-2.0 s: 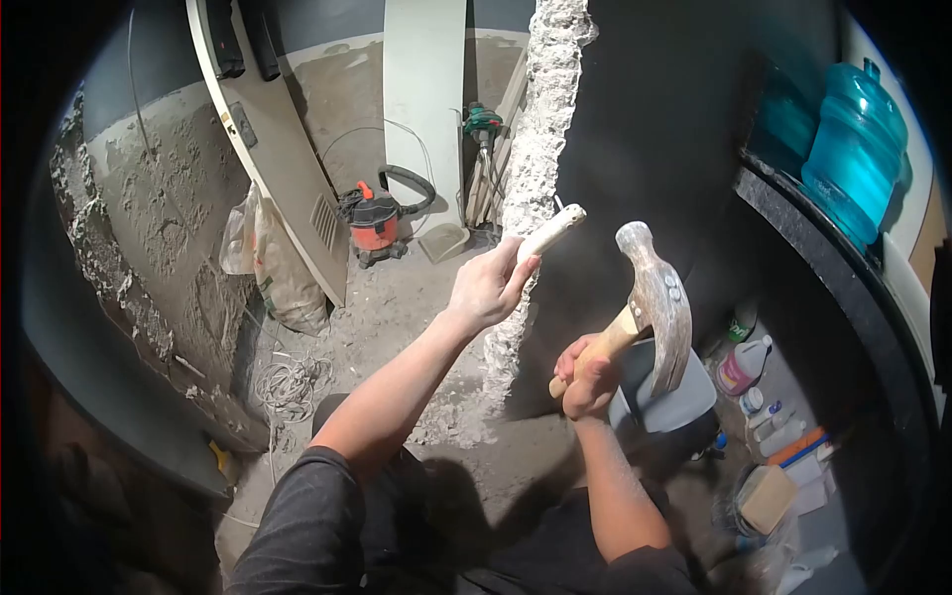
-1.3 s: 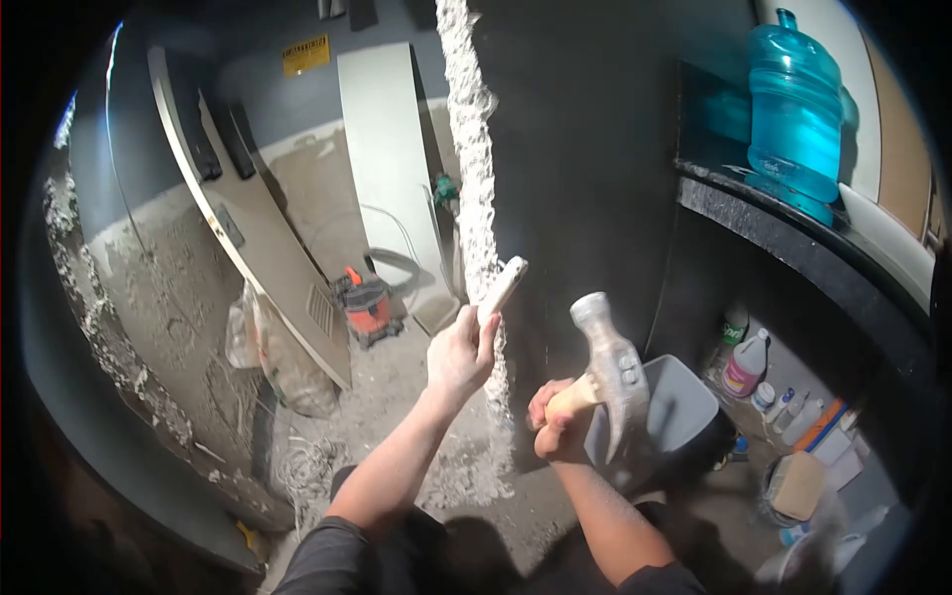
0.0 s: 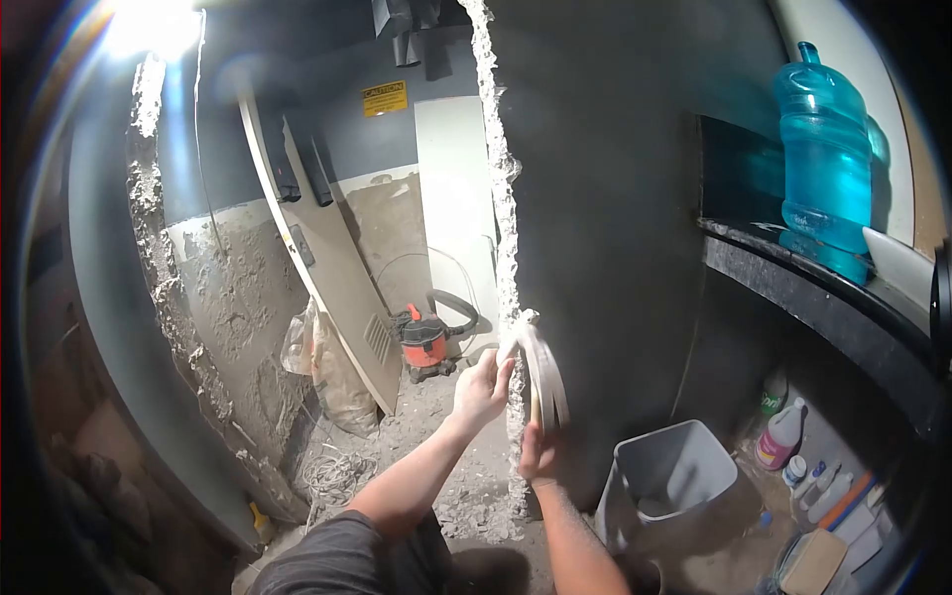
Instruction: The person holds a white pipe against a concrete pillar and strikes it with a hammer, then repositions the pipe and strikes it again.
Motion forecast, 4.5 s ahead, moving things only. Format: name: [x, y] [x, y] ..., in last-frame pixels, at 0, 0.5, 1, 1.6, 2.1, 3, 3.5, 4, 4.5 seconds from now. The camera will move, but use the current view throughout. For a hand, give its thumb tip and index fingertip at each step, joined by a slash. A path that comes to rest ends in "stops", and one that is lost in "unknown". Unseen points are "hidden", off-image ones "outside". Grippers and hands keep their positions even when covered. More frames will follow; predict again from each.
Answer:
white pipe: [510, 341] [501, 337] [503, 349] [501, 322] [503, 322] [504, 321] [502, 319] [491, 327] [505, 306]
claw hammer with wooden handle: [541, 385] [540, 376] [578, 398] [553, 393] [554, 387] [546, 371] [549, 369] [563, 381] [572, 382]
left hand: [510, 362]/[503, 361] [503, 357]/[496, 360] [497, 369]/[492, 364] [492, 340]/[488, 334] [493, 342]/[488, 337] [497, 341]/[489, 341] [494, 339]/[485, 341] [482, 342]/[474, 346] [497, 327]/[489, 327]
right hand: [527, 427]/[527, 429] [525, 422]/[523, 427] [543, 431]/[538, 439] [526, 425]/[518, 428] [522, 424]/[514, 423] [527, 406]/[525, 421] [527, 409]/[524, 424] [531, 414]/[526, 421] [527, 419]/[532, 413]

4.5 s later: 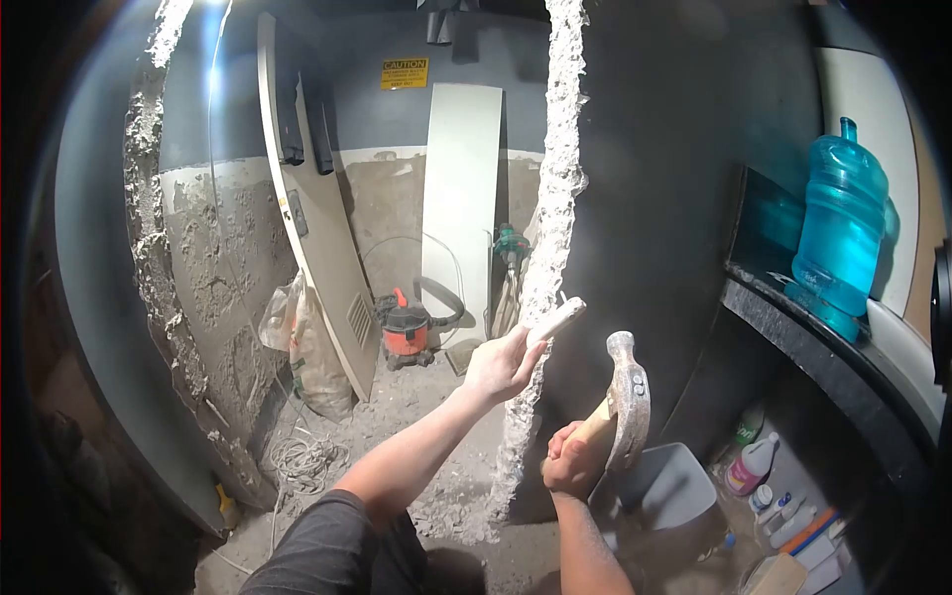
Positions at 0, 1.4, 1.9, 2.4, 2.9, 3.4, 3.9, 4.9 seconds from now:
white pipe: [552, 323] [549, 321] [541, 318] [543, 319] [543, 317] [544, 317] [543, 318] [463, 438]
claw hammer with wooden handle: [614, 408] [611, 421] [643, 455] [624, 466] [578, 432] [599, 420] [602, 396] [579, 355]
left hand: [542, 344]/[530, 342] [541, 341]/[523, 346] [530, 340]/[519, 342] [531, 339]/[519, 339] [532, 340]/[522, 340] [532, 337]/[521, 340] [536, 339]/[525, 343] [465, 445]/[470, 455]
right hand: [574, 443]/[565, 433] [556, 439]/[555, 438] [587, 474]/[575, 439] [566, 472]/[563, 436] [538, 445]/[543, 446] [544, 442]/[548, 435] [552, 428]/[550, 429] [553, 397]/[554, 390]

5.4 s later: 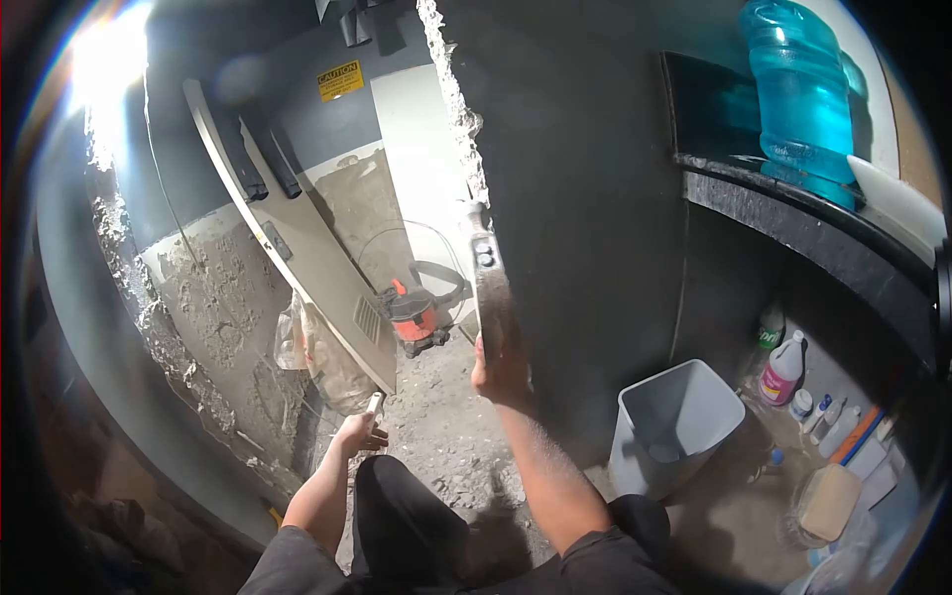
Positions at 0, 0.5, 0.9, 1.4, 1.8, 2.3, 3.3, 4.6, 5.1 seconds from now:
white pipe: [372, 409] [393, 428] [387, 427] [386, 429] [387, 427] [387, 428] [390, 427] [396, 370] [491, 297]
claw hammer with wooden handle: [489, 290] [461, 295] [470, 313] [463, 293] [444, 337] [499, 296] [461, 328] [490, 347] [586, 353]
left hand: [371, 415]/[377, 426] [392, 431]/[395, 445] [388, 431]/[387, 443] [384, 434]/[384, 445] [388, 431]/[384, 442] [388, 432]/[386, 443] [394, 432]/[389, 445] [400, 391]/[400, 385] [476, 322]/[479, 310]
right hand: [478, 332]/[478, 328] [463, 338]/[472, 343] [468, 344]/[475, 365] [464, 334]/[474, 344] [459, 371]/[473, 381] [490, 333]/[494, 352] [467, 374]/[473, 375] [494, 378]/[501, 396] [520, 356]/[527, 373]

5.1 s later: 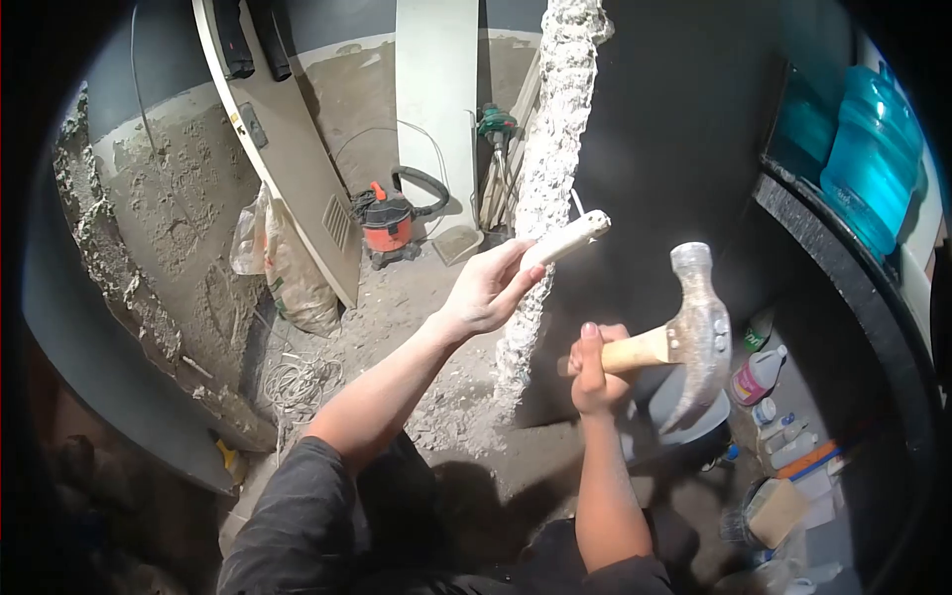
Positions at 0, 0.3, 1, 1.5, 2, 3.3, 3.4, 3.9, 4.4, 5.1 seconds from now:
white pipe: [561, 242] [549, 240] [549, 219] [546, 215] [530, 215] [505, 199] [473, 189] [552, 221] [543, 212] [564, 215]
claw hammer with wooden handle: [669, 344] [667, 315] [617, 369] [611, 293] [572, 265] [577, 280] [593, 281] [643, 295] [596, 336] [656, 293]
left hand: [538, 270]/[539, 253] [534, 263]/[534, 250] [531, 240]/[539, 234] [530, 236]/[537, 233] [519, 232]/[529, 243] [487, 215]/[508, 238] [466, 213]/[491, 232] [540, 245]/[541, 246] [529, 235]/[531, 233] [551, 242]/[546, 245]
right hand: [589, 327]/[591, 348] [592, 331]/[598, 352] [568, 381]/[559, 337] [574, 326]/[566, 334] [553, 309]/[544, 334] [551, 325]/[535, 330] [564, 332]/[538, 328] [606, 340]/[575, 329] [544, 356]/[550, 334] [627, 340]/[587, 328]

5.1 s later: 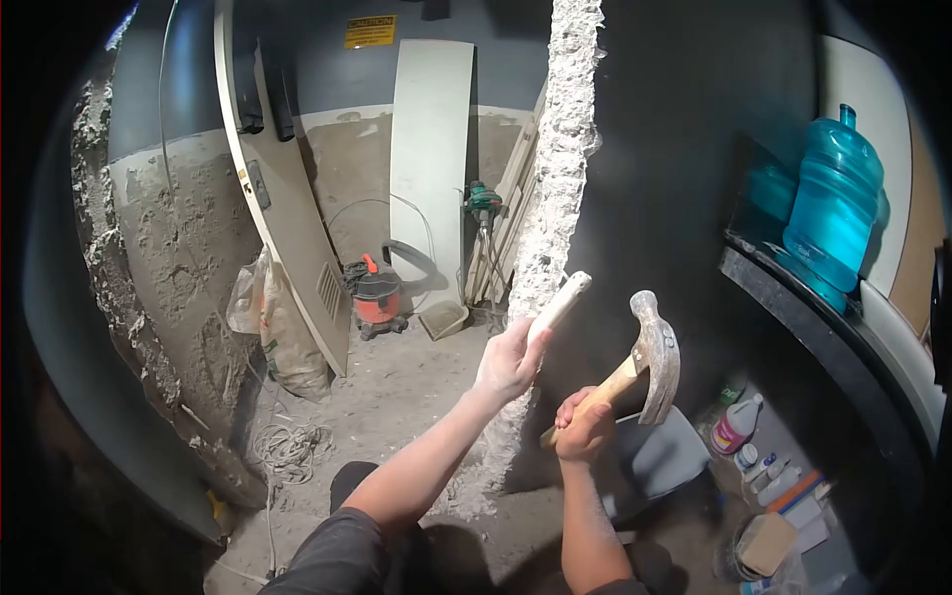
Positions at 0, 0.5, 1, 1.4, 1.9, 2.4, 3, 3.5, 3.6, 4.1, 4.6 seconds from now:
white pipe: [556, 308] [559, 304] [552, 303] [447, 351] [522, 304] [505, 291] [546, 287] [507, 266] [471, 288] [519, 266] [496, 284]
claw hammer with wooden handle: [632, 367] [650, 412] [594, 361] [600, 351] [614, 356] [547, 343] [624, 373] [523, 339] [531, 334] [677, 346] [693, 338]
left hand: [547, 331]/[541, 332] [547, 326]/[542, 329] [539, 322]/[533, 324] [442, 346]/[458, 356] [513, 315]/[508, 318] [494, 309]/[490, 323] [541, 304]/[536, 310] [489, 291]/[508, 309] [462, 290]/[488, 304] [522, 280]/[533, 307] [507, 274]/[516, 296]
right hand: [610, 407]/[576, 399] [610, 436]/[583, 411] [569, 400]/[547, 410] [581, 397]/[557, 407] [594, 401]/[564, 405] [534, 378]/[525, 394] [586, 407]/[561, 391] [524, 385]/[528, 410] [534, 385]/[528, 410] [659, 388]/[612, 403] [668, 392]/[624, 408]

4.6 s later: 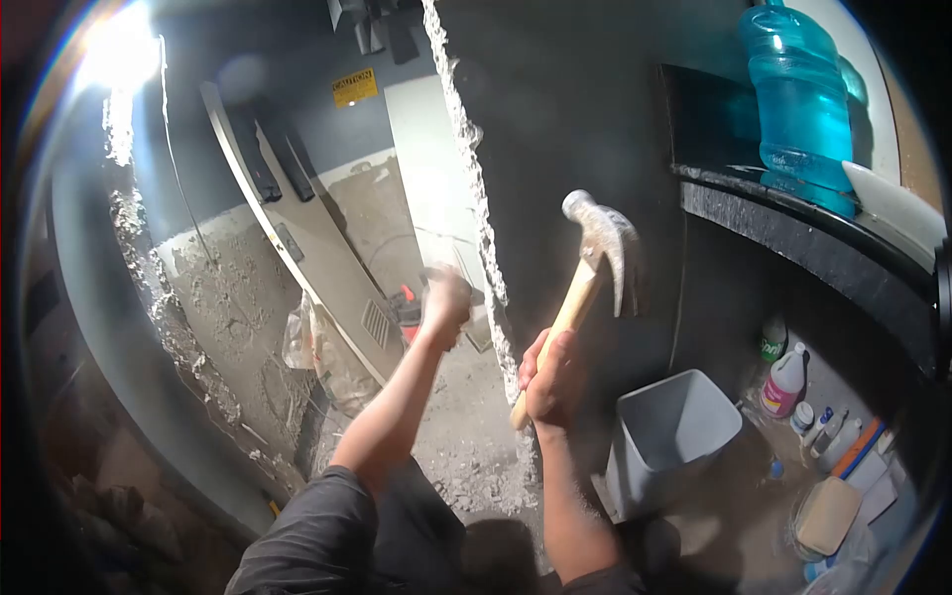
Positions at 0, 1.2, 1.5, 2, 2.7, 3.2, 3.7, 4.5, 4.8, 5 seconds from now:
white pipe: [437, 274] [413, 443] [422, 442] [426, 444] [428, 444] [436, 356] [458, 309] [475, 302] [479, 309] [488, 306]
claw hammer with wooden handle: [589, 272] [496, 433] [502, 494] [534, 511] [537, 506] [510, 499] [534, 369] [524, 362] [543, 384] [552, 387]
left hand: [444, 264]/[459, 281] [411, 456]/[408, 449] [421, 450]/[412, 453] [427, 446]/[409, 453] [431, 448]/[408, 453] [432, 374]/[430, 369] [450, 325]/[453, 333] [464, 315]/[465, 332] [469, 325]/[475, 323] [474, 322]/[483, 323]
right hand: [563, 330]/[535, 355] [497, 455]/[509, 455] [517, 507]/[518, 504] [521, 527]/[525, 527] [518, 524]/[526, 525] [505, 511]/[520, 501] [499, 389]/[504, 394] [495, 367]/[502, 377] [506, 373]/[507, 383] [509, 376]/[512, 387]

